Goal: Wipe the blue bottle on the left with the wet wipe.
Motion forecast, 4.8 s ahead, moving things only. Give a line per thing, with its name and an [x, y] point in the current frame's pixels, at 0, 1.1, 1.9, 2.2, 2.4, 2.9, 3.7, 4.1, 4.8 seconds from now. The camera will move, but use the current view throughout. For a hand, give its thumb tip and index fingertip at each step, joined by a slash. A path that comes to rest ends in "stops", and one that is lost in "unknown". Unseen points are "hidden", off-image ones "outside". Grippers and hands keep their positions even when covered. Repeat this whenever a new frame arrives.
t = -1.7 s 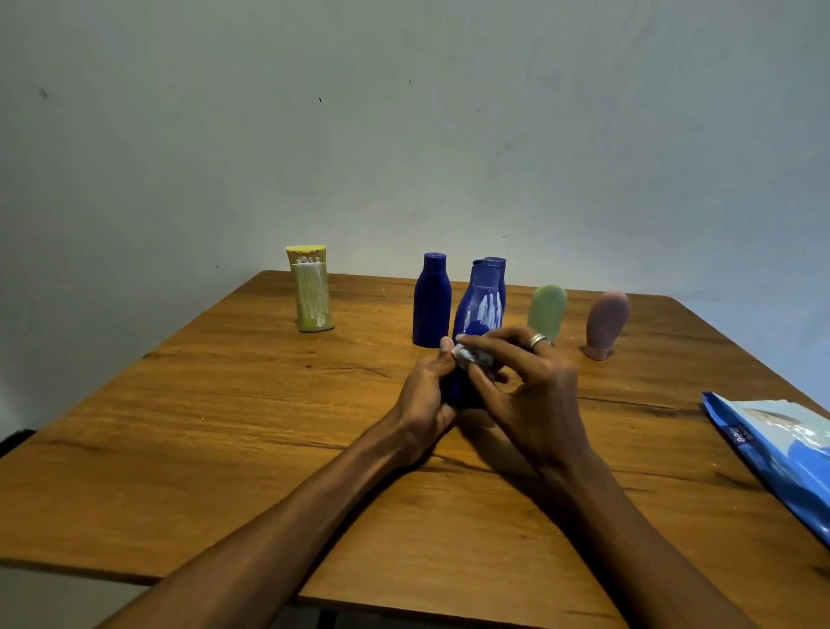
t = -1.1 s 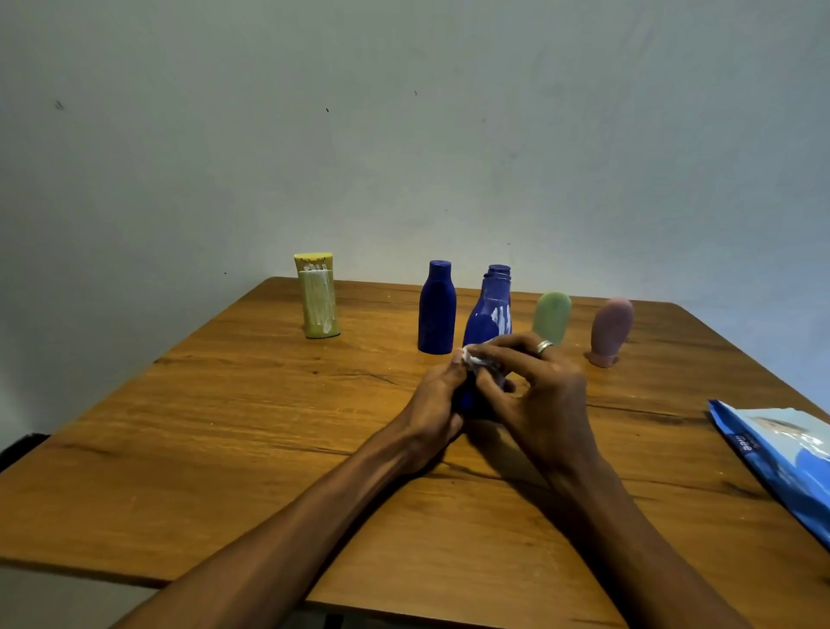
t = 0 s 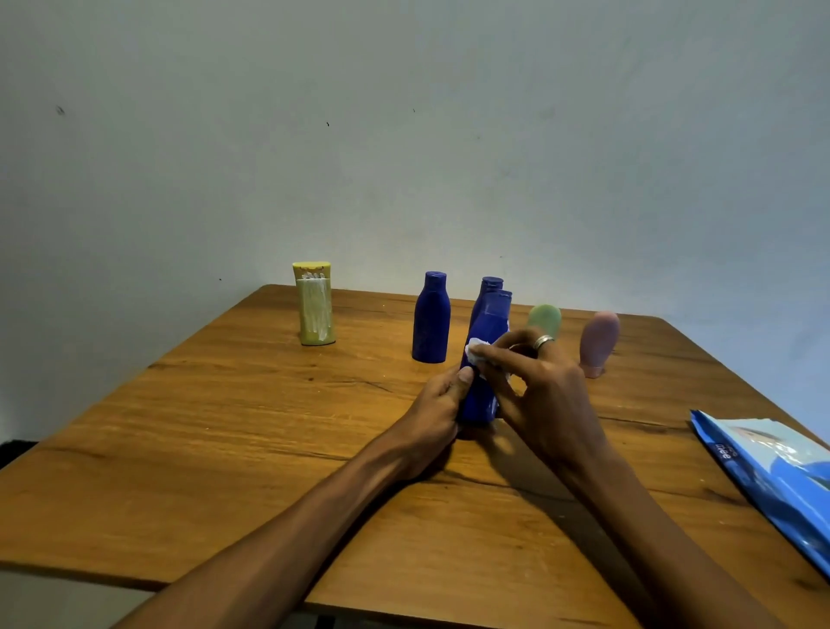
blue plastic bottle: [485, 358] [488, 368] [490, 369] [488, 366] [487, 366] [483, 362] [478, 356] [477, 359] [456, 345]
crumpled white wet wipe: [477, 350] [512, 314] [508, 302] [510, 299] [500, 307] [515, 334] [487, 375] [495, 341] [471, 396]
left hand: [467, 368]/[495, 369] [479, 385]/[495, 375] [477, 391]/[497, 367] [477, 390]/[495, 368] [476, 389]/[493, 367] [475, 387]/[493, 369] [469, 379]/[485, 362] [468, 376]/[485, 363] [443, 363]/[462, 361]
right hand: [487, 376]/[479, 347] [510, 320]/[515, 295] [511, 297]/[492, 284] [517, 293]/[499, 278] [501, 297]/[484, 282] [517, 336]/[519, 310] [488, 396]/[483, 365] [499, 359]/[498, 331] [461, 417]/[462, 390]

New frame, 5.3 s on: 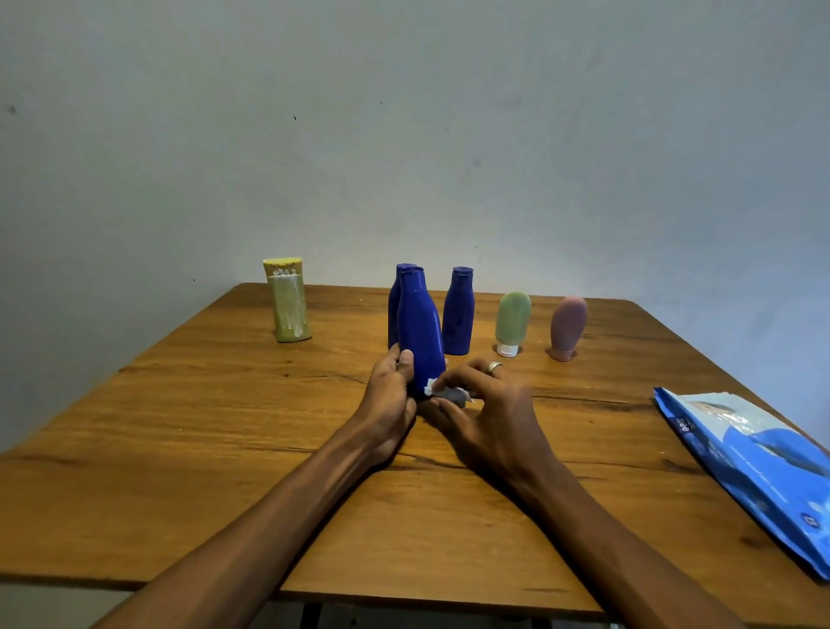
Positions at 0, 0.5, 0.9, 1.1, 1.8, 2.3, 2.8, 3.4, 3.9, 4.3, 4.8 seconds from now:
blue plastic bottle: [420, 335] [423, 332] [419, 332] [425, 336] [431, 337] [435, 342] [434, 345] stops
crumpled white wet wipe: [444, 392] [445, 397] [436, 397] [430, 403] [414, 388] [422, 386] [428, 373] [426, 310] [429, 298] stops
left hand: [405, 351]/[426, 345] [415, 358]/[431, 353] [415, 327]/[444, 337] [407, 324]/[454, 343] [409, 334]/[449, 343] [412, 340]/[456, 354] [409, 335]/[452, 346] [410, 335]/[458, 345] [412, 338]/[458, 354] stops
right hand: [429, 404]/[435, 382] [440, 393]/[448, 380] [434, 399]/[439, 379] [427, 404]/[428, 379] [423, 420]/[413, 382] [427, 420]/[418, 387] [440, 390]/[433, 360] [435, 331]/[430, 301] [434, 305]/[426, 286] [433, 313]/[426, 289] [438, 309]/[433, 283]

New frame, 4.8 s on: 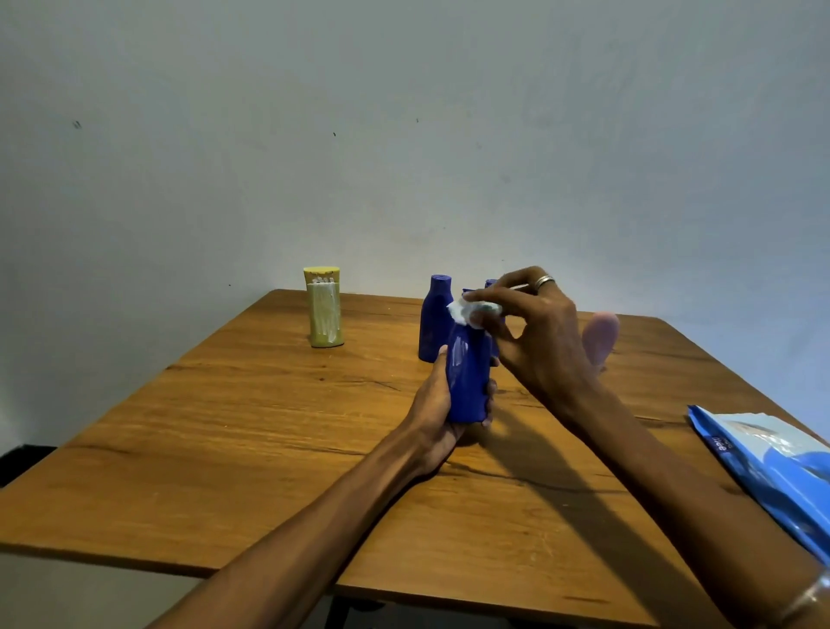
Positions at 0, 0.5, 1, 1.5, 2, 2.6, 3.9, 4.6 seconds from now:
blue plastic bottle: [468, 358] [465, 358] [468, 359] [469, 354] [470, 355] [465, 357] [458, 355] [444, 345]
crumpled white wet wipe: [468, 311] [469, 322] [468, 322] [456, 371] [453, 375] [459, 314] [465, 331] [471, 399]
left hand: [452, 349]/[491, 366] [446, 350]/[482, 363] [443, 351]/[482, 366] [437, 348]/[481, 362] [441, 348]/[486, 365] [419, 345]/[487, 363] [439, 334]/[482, 352] [419, 332]/[460, 343]
right hand: [478, 319]/[473, 294] [482, 341]/[476, 318] [466, 341]/[470, 307] [469, 387]/[460, 365] [464, 403]/[456, 378] [469, 328]/[464, 306] [470, 340]/[471, 320] [480, 393]/[471, 391]

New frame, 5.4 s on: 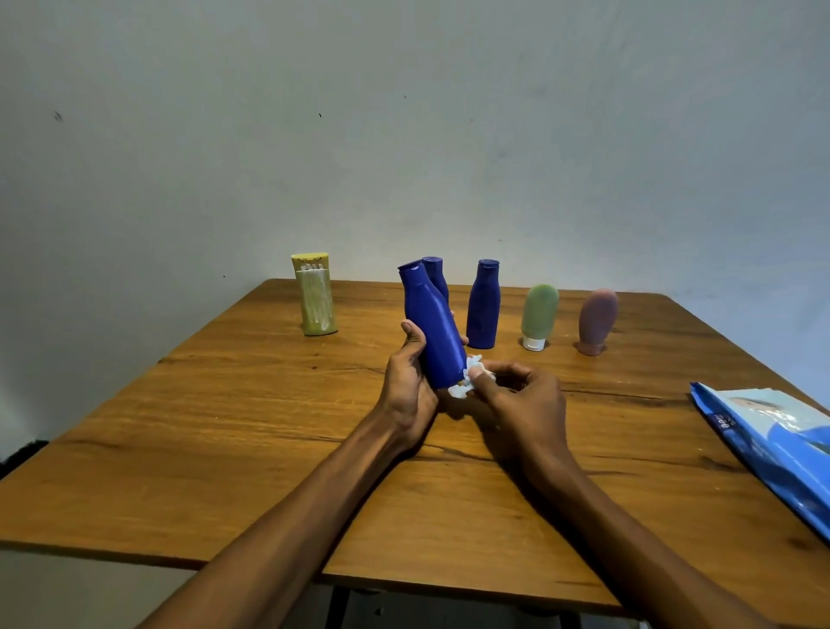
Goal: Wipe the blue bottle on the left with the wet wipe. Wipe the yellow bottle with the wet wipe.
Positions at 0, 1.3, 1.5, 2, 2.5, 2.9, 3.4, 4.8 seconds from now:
blue plastic bottle: [433, 326] [480, 353] [466, 342] [406, 320] [374, 309] [371, 297] stops
crumpled white wet wipe: [469, 377] [501, 289] [501, 302] [463, 370] [447, 375] [449, 373] [449, 373] [357, 360]
left hand: [413, 319]/[450, 327] [468, 343]/[492, 351] [452, 331]/[481, 344] [411, 334]/[409, 310] [370, 323]/[368, 303] [367, 320]/[363, 294] [364, 326]/[361, 300] [313, 330]/[277, 309]
right hand: [475, 369]/[479, 358] [507, 281]/[489, 268] [505, 293]/[494, 280] [462, 357]/[451, 349] [448, 365]/[441, 354] [449, 364]/[442, 351] [451, 364]/[444, 352] [355, 373]/[352, 343]

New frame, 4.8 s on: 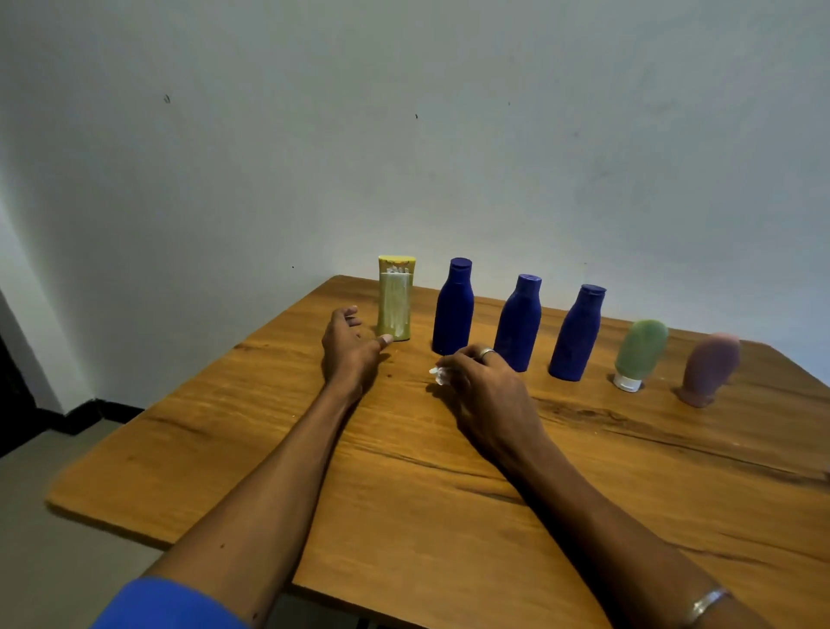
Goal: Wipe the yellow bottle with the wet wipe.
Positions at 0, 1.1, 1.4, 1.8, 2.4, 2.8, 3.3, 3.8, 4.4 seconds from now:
crumpled white wet wipe: [441, 375] [504, 379] [583, 399] [588, 396] [599, 401] [572, 420] [571, 414] [572, 409] [599, 387]
yellow tube-shaped bottle: [396, 298] [439, 331] [524, 366] [554, 363] [567, 374] [559, 369] [564, 372] [573, 373] [575, 377]
left hand: [390, 336]/[355, 308] [460, 391]/[434, 350] [527, 433]/[507, 380] [561, 422]/[535, 372] [566, 442]/[550, 393] [560, 427]/[545, 388] [567, 435]/[552, 393] [571, 439]/[563, 398] [574, 440]/[559, 396]
right hand: [438, 389]/[437, 356] [493, 388]/[504, 362] [572, 406]/[586, 368] [592, 407]/[592, 371] [602, 408]/[600, 386] [567, 447]/[558, 420] [567, 445]/[563, 416] [572, 427]/[576, 396] [609, 392]/[610, 369]

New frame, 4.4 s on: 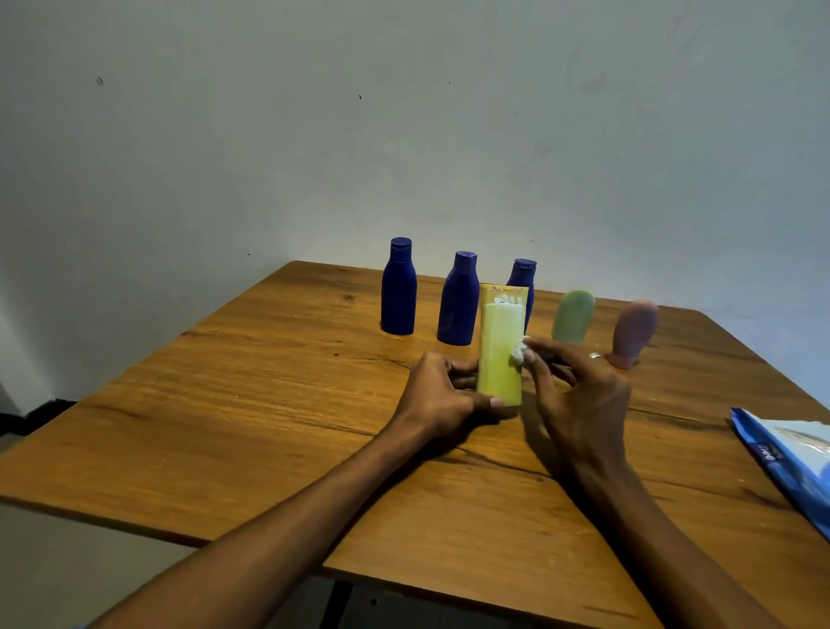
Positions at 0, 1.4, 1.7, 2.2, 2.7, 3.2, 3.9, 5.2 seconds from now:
crumpled white wet wipe: [520, 353] [477, 369] [506, 342] [521, 336] [531, 320] [493, 345] [491, 347] [515, 322]
left hand: [501, 403]/[491, 365] [485, 394]/[490, 373] [496, 401]/[492, 369] [503, 406]/[497, 371] [507, 408]/[499, 372] [491, 398]/[493, 374] [493, 411]/[499, 391] [507, 413]/[505, 382]
right hand: [529, 357]/[529, 336] [482, 383]/[477, 361] [498, 369]/[500, 341] [531, 351]/[539, 326] [543, 335]/[554, 311] [498, 377]/[498, 336] [491, 375]/[493, 333] [517, 350]/[524, 307]

